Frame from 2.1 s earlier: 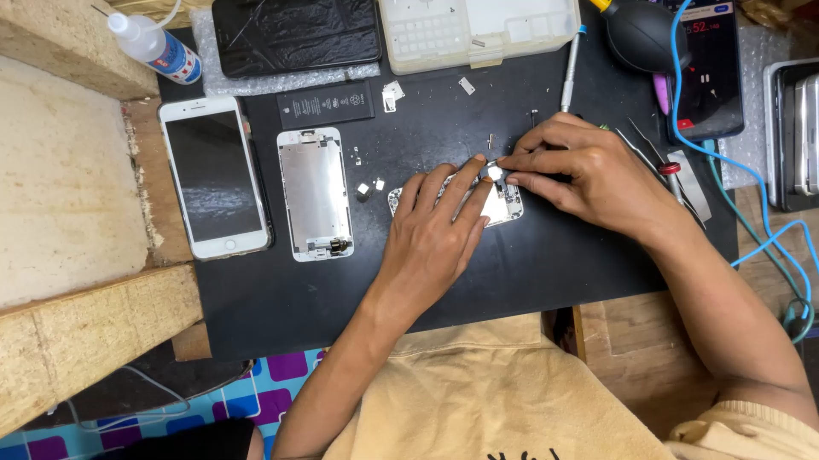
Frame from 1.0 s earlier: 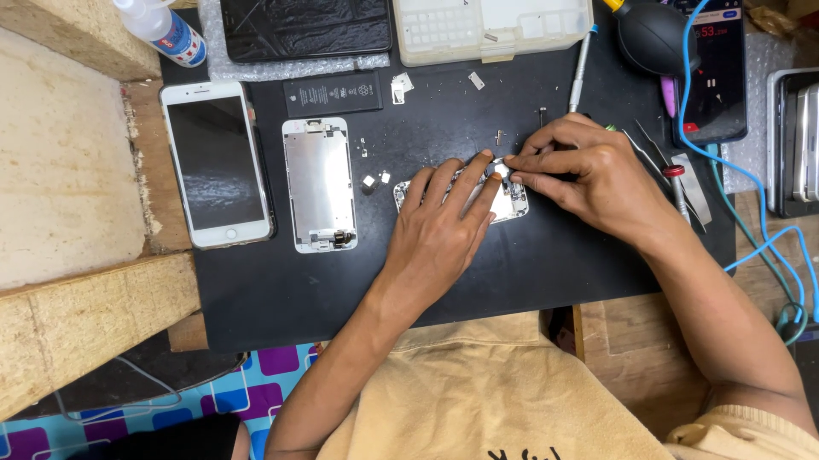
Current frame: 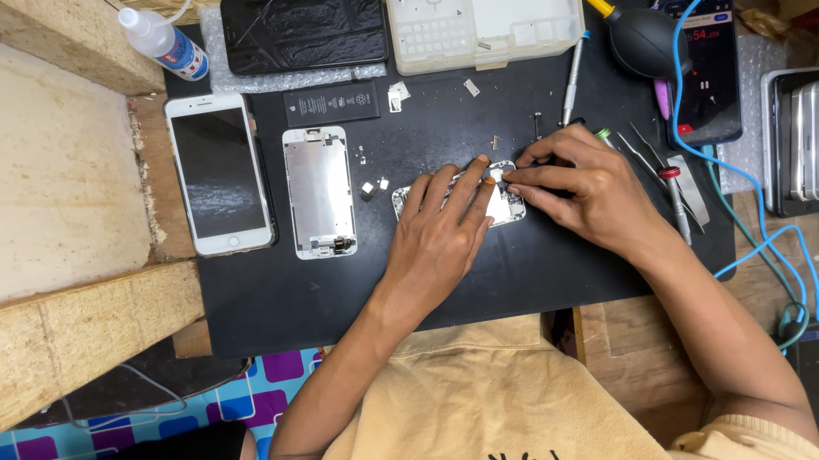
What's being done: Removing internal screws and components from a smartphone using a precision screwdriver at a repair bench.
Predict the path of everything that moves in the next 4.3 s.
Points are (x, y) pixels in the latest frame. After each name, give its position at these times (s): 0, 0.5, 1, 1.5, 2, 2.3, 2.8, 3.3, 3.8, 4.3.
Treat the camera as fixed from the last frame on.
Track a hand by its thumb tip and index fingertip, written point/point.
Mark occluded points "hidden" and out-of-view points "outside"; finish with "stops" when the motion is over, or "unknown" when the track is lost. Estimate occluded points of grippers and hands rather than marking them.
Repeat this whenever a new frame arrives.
red-capped precision screwdriver: (678, 207) (678, 207) (678, 207) (678, 207) (698, 215) (693, 205) (574, 162) (559, 170) (546, 177) (538, 188)
left hand: (489, 213)/(491, 184) (486, 214)/(491, 182) (488, 212)/(491, 183) (502, 223)/(493, 182) (507, 220)/(500, 179) (501, 220)/(493, 178) stops
right hand: (513, 187)/(509, 179) (514, 195)/(509, 186) (513, 197)/(511, 195) (518, 200)/(512, 195) (697, 178)/(696, 182) (686, 208)/(694, 205) (544, 177)/(632, 105) (533, 184)/(594, 148) (528, 188)/(570, 158) (522, 193)/(566, 169)

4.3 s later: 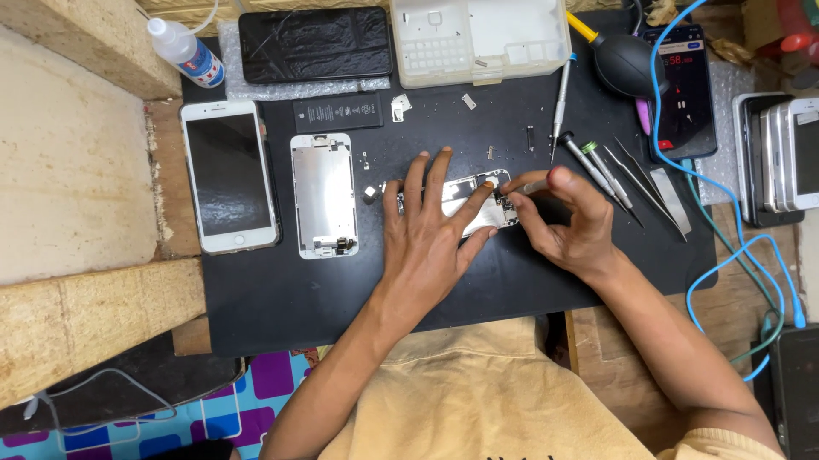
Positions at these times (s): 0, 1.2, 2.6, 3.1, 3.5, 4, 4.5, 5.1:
red-capped precision screwdriver: (531, 187) (530, 191) (613, 108) (608, 101) (603, 103) (593, 108) (612, 101) (591, 103)
right hand: (516, 198)/(557, 172) (509, 193)/(548, 170) (576, 119)/(661, 79) (572, 116)/(654, 72) (568, 118)/(651, 73) (558, 126)/(627, 86) (575, 116)/(656, 76) (556, 127)/(624, 83)

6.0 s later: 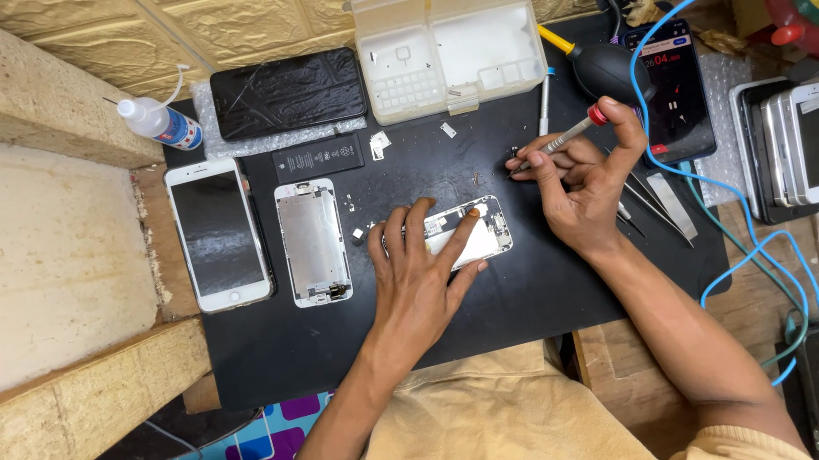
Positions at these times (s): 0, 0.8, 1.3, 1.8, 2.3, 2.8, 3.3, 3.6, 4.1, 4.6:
opened smartphone rear housing: (449, 236) (457, 266) (424, 265) (432, 271) stops
red-capped precision screwdriver: (559, 142) (584, 148) (560, 170) (550, 189) (485, 185) (475, 186) (458, 191) (451, 196) stops
left hand: (482, 258)/(474, 213) (487, 273)/(458, 230) (470, 280)/(413, 228) (462, 322)/(421, 268) (471, 325)/(412, 268) (472, 325)/(410, 281) stops
right hand: (534, 152)/(597, 108) (561, 148)/(642, 110) (535, 169)/(605, 141) (533, 187)/(584, 163) (468, 192)/(505, 161) (460, 194)/(489, 163) (455, 197)/(466, 168) (443, 200)/(456, 176) (439, 199)/(447, 176) (450, 200)/(455, 174)

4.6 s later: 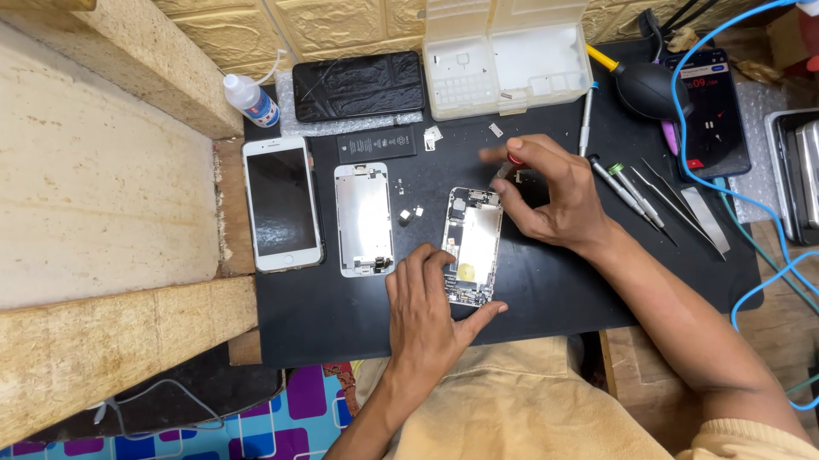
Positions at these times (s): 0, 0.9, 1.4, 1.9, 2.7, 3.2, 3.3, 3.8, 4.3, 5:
opened smartphone rear housing: (470, 248) (476, 254) (497, 240) (500, 236) stops
red-capped precision screwdriver: (504, 170) (615, 115) (617, 111) (607, 126) (577, 141) (606, 112) (602, 116) (593, 120) stops
left hand: (505, 303)/(449, 260) (485, 303)/(452, 265) (461, 282)/(481, 247) (488, 273)/(491, 237) (499, 261)/(487, 226) stops
right hand: (499, 178)/(511, 147) (597, 112)/(687, 67) (599, 121)/(661, 45) (586, 128)/(654, 81) (559, 149)/(554, 139) (588, 119)/(596, 100) (585, 122)/(635, 81) (572, 126)/(628, 82) (582, 123)/(638, 82) (581, 123)/(634, 83)

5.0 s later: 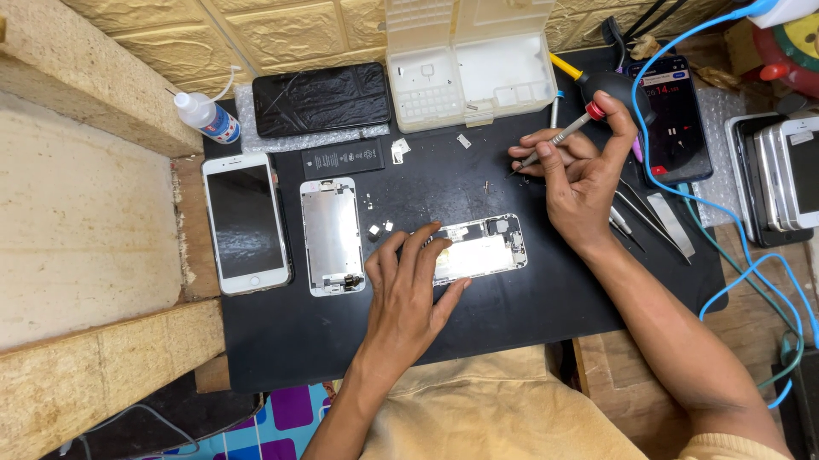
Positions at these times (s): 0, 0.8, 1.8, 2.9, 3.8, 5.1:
red-capped precision screwdriver: (559, 138) (571, 221) (545, 227) (561, 218) (550, 162) (575, 234)
right hand: (543, 139)/(592, 101) (552, 222)/(612, 192) (533, 231)/(566, 207) (541, 220)/(595, 193) (535, 168)/(590, 125) (554, 238)/(619, 204)

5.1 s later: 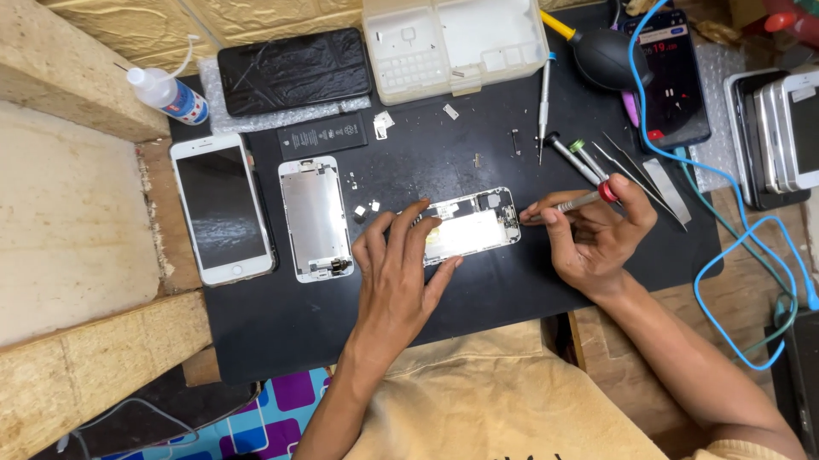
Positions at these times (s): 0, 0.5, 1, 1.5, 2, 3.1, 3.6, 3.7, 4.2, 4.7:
red-capped precision screwdriver: (569, 206) (565, 208) (562, 204) (551, 209) (551, 210) (495, 152) (521, 182) (523, 195) (532, 190) (533, 205)
tiny narrow metal bracket: (477, 160) (477, 160) (477, 160) (477, 160) (477, 160) (473, 164) (500, 213) (503, 217) (504, 213) (503, 221)
right hand: (548, 211)/(615, 172) (545, 212)/(605, 180) (544, 209)/(604, 176) (535, 215)/(585, 179) (525, 212)/(568, 189) (488, 173)/(481, 158) (513, 212)/(517, 213) (512, 223)/(511, 223) (519, 222)/(511, 213) (516, 228)/(507, 215)

